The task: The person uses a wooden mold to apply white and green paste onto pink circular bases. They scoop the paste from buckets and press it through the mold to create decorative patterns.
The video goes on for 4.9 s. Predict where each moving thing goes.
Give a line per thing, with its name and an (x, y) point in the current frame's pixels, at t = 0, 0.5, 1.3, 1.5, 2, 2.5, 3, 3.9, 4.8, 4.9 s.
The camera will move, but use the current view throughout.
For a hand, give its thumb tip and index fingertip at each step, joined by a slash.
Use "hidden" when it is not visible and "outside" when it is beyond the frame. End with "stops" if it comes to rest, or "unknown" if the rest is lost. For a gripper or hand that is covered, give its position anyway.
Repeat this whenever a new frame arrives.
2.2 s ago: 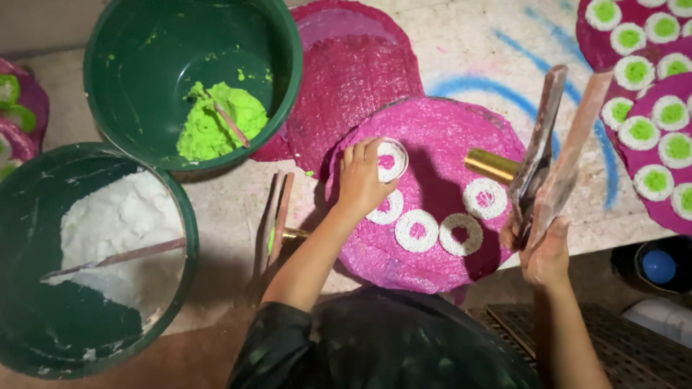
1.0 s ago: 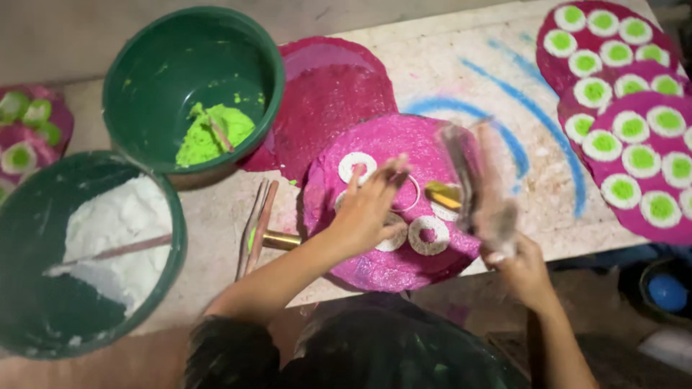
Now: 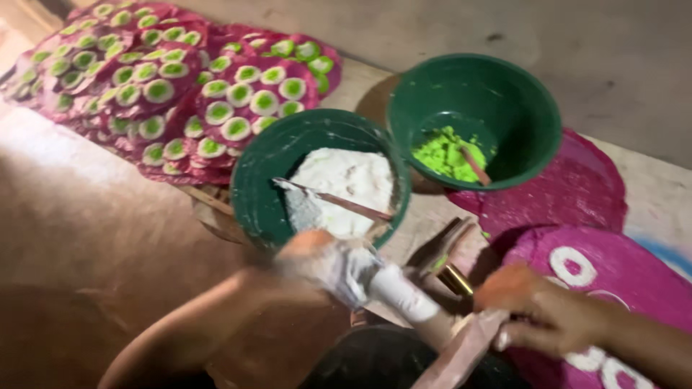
wooden press mold with brass nozzle for white paste: (384, 292) (264, 175) (238, 183) (241, 183) (241, 178) (291, 192) (284, 197) (279, 192) (286, 184) (286, 187)
wooden spatula with white paste: (337, 201) (337, 201) (350, 161) (330, 174) (364, 206) (401, 143) (393, 154) (390, 153) (370, 150) (362, 168)
left hand: (353, 265)/(349, 274) (277, 197)/(277, 188) (257, 182)/(232, 172) (255, 183)/(232, 169) (258, 181)/(236, 166) (307, 194)/(290, 162) (298, 204)/(290, 179) (297, 199)/(293, 185) (307, 192)/(294, 163) (311, 197)/(297, 171)
right hand: (495, 343)/(482, 318) (333, 152)/(328, 123) (322, 174)/(324, 175) (301, 183)/(302, 184) (357, 218)/(336, 219) (386, 162)/(370, 159) (380, 177)/(367, 176) (363, 172)/(351, 171) (333, 177)/(326, 169) (325, 185)/(318, 177)

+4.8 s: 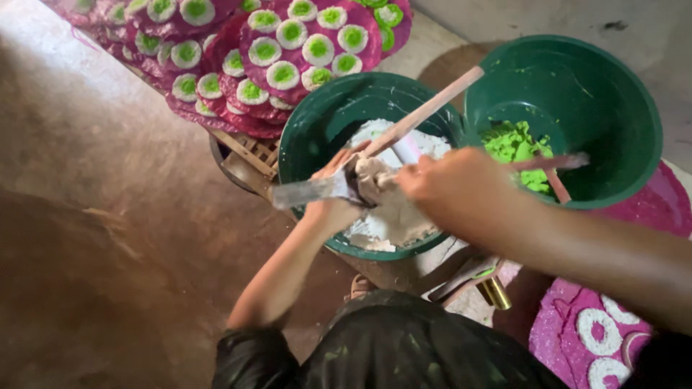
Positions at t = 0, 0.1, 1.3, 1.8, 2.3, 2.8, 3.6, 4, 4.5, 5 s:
wooden press mold with brass nozzle for white paste: (357, 173) (354, 175) (301, 104) (506, 248) (575, 350) outside outside outside outside (667, 376)
thin pale plastic ring: (642, 352) (642, 352) (642, 352) (642, 352) (642, 352) (642, 352) (609, 362) (690, 365) (690, 365) hidden
wooden spatula with white paste: (481, 170) (459, 186) (439, 219) (406, 211) (374, 203) stops
left hand: (377, 188)/(373, 151) (379, 194)/(372, 160) (322, 130)/(310, 106) (453, 270)/(476, 234) (537, 364)/(557, 351) (599, 350)/(632, 350) (585, 347)/(593, 343) (678, 307)/outside (659, 285)/(680, 290) (623, 258)/(637, 268)
right hand: (425, 188)/(417, 175) (410, 192)/(403, 180) (421, 226)/(407, 203) (662, 247)/(658, 155) outside outside outside outside outside outside

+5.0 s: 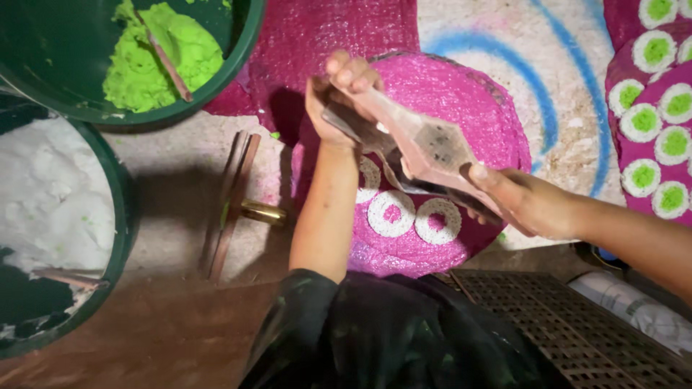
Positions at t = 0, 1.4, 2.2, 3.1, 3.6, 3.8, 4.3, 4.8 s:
wooden press mold with brass nozzle for white paste: (427, 157) (583, 153) (632, 183) (491, 119) (486, 113) (477, 106) (503, 115) (591, 100)
thin pale plastic ring: hidden (406, 160) (448, 122) (457, 138) (457, 138) (457, 138) (457, 138) (456, 131)
left hand: (313, 76)/(329, 76) (418, 188)/(401, 122) (450, 149)/(444, 88) (395, 40)/(415, 40) (399, 44)/(419, 45) (400, 24)/(412, 31) (426, 41)/(438, 45) (443, 163)/(448, 93)
right hand: (477, 170)/(482, 210) (648, 214)/(546, 185) (683, 255)/(569, 208) (526, 130)/(522, 174) (529, 125)/(528, 163) (516, 123)/(511, 154) (547, 128)/(541, 156) (653, 149)/(575, 134)

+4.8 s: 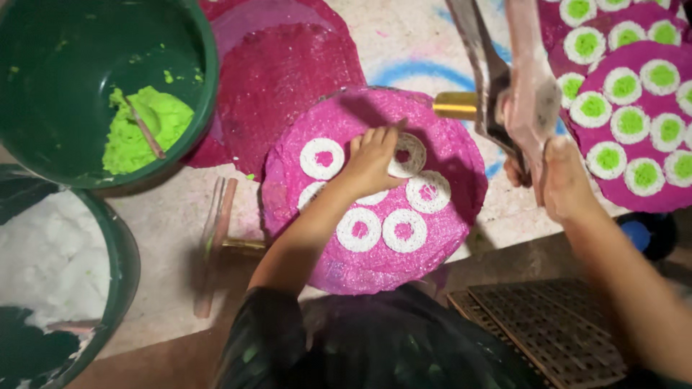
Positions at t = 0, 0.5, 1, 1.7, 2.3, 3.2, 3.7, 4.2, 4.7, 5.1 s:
wooden press mold with brass nozzle for white paste: (510, 108) (543, 127) (402, 141) (375, 120) (371, 122) (541, 148) (588, 183) (459, 195) (212, 314) (218, 328)
thin pale plastic ring: (403, 155) (365, 128) (363, 141) (363, 141) (363, 141) (373, 115) (397, 103) (415, 156) (390, 117) (328, 95)
left hand: (406, 185)/(398, 121) (369, 163)/(368, 133) (289, 82)/(347, 55) (288, 85)/(306, 96) (286, 77)/(304, 90) (384, 139)/(355, 86) (398, 127)/(392, 56) (334, 245)/(301, 199) (242, 303)/(239, 299) (238, 325)/(230, 311)
right hand: (568, 143)/(512, 140) (596, 171)/(528, 146) (454, 147)/(462, 186) (406, 119)/(432, 139) (404, 121)/(419, 140) (567, 183)/(514, 192) (598, 232)/(545, 215) (474, 235)/(459, 228) (397, 125)/(404, 114) (348, 101)/(359, 96)

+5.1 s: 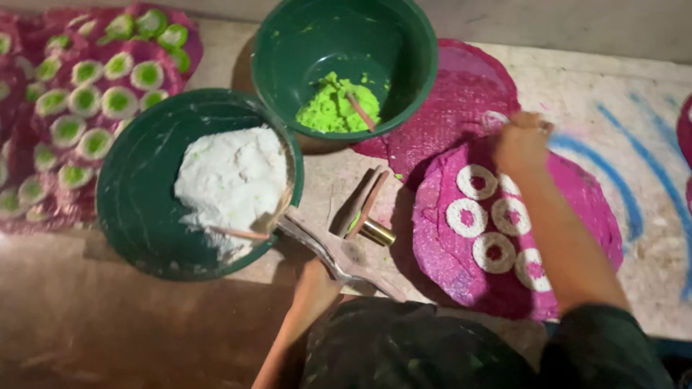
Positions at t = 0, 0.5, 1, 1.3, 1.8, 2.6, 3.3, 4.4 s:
wooden press mold with brass nozzle for white paste: (341, 259) (329, 250) (356, 235) (368, 212) (363, 210) stops
wooden press mold with brass nozzle for green paste: (362, 214) (355, 220) (466, 173) (562, 159) (464, 277) (312, 191) (289, 33) (282, 40)
thin pale plastic ring: (497, 122) (462, 119) stops
wooden spatula with green paste: (359, 110) (359, 110) (359, 110) (359, 110) (359, 110) (359, 110) (359, 110) (399, 46)
left hand: (346, 271)/(341, 258) (342, 262)/(330, 251) (359, 248)/(356, 234) (368, 230)/(357, 211) (519, 301)/(522, 307) (262, 208)/(288, 194) (307, 62)/(300, 46) (306, 59)/(291, 42)
right hand: (498, 138)/(507, 138) (359, 204)/(355, 196) (502, 194)/(501, 185) (613, 193)/(575, 219) (526, 297)/(524, 257) (450, 196)/(436, 179) (371, 75)/(364, 70) (390, 75)/(397, 80)

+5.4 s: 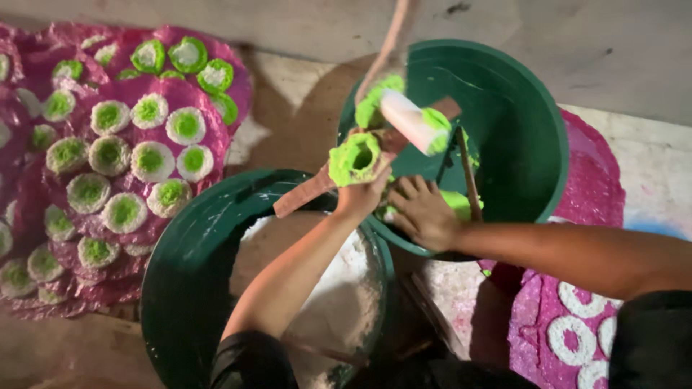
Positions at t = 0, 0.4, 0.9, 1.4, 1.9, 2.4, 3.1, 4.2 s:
wooden press mold with brass nozzle for green paste: (370, 138) (357, 130) (362, 141) (360, 130) (377, 139) (377, 142) (381, 137) (462, 171)
wooden spatula with green paste: (468, 175) (468, 175) (468, 175) (468, 175) (468, 175) (468, 175) (487, 203) hidden
lump of bright green dough: (438, 207) (422, 182) (418, 194) (415, 190) (430, 201) (420, 212) (436, 207) (436, 207)
left hand: (390, 165)/(384, 147) (379, 158)/(360, 130) (387, 167)/(367, 137) (375, 153)/(374, 136) (393, 165)/(378, 136) (391, 166)/(380, 144) (395, 161)/(384, 142) (469, 194)/(472, 170)
right hand: (395, 217)/(393, 195) (378, 183)/(371, 162) (394, 213)/(395, 170) (368, 130)/(359, 127) (403, 228)/(413, 221) (408, 215)/(408, 205) (476, 187)/(463, 185) (537, 207)/(527, 194)

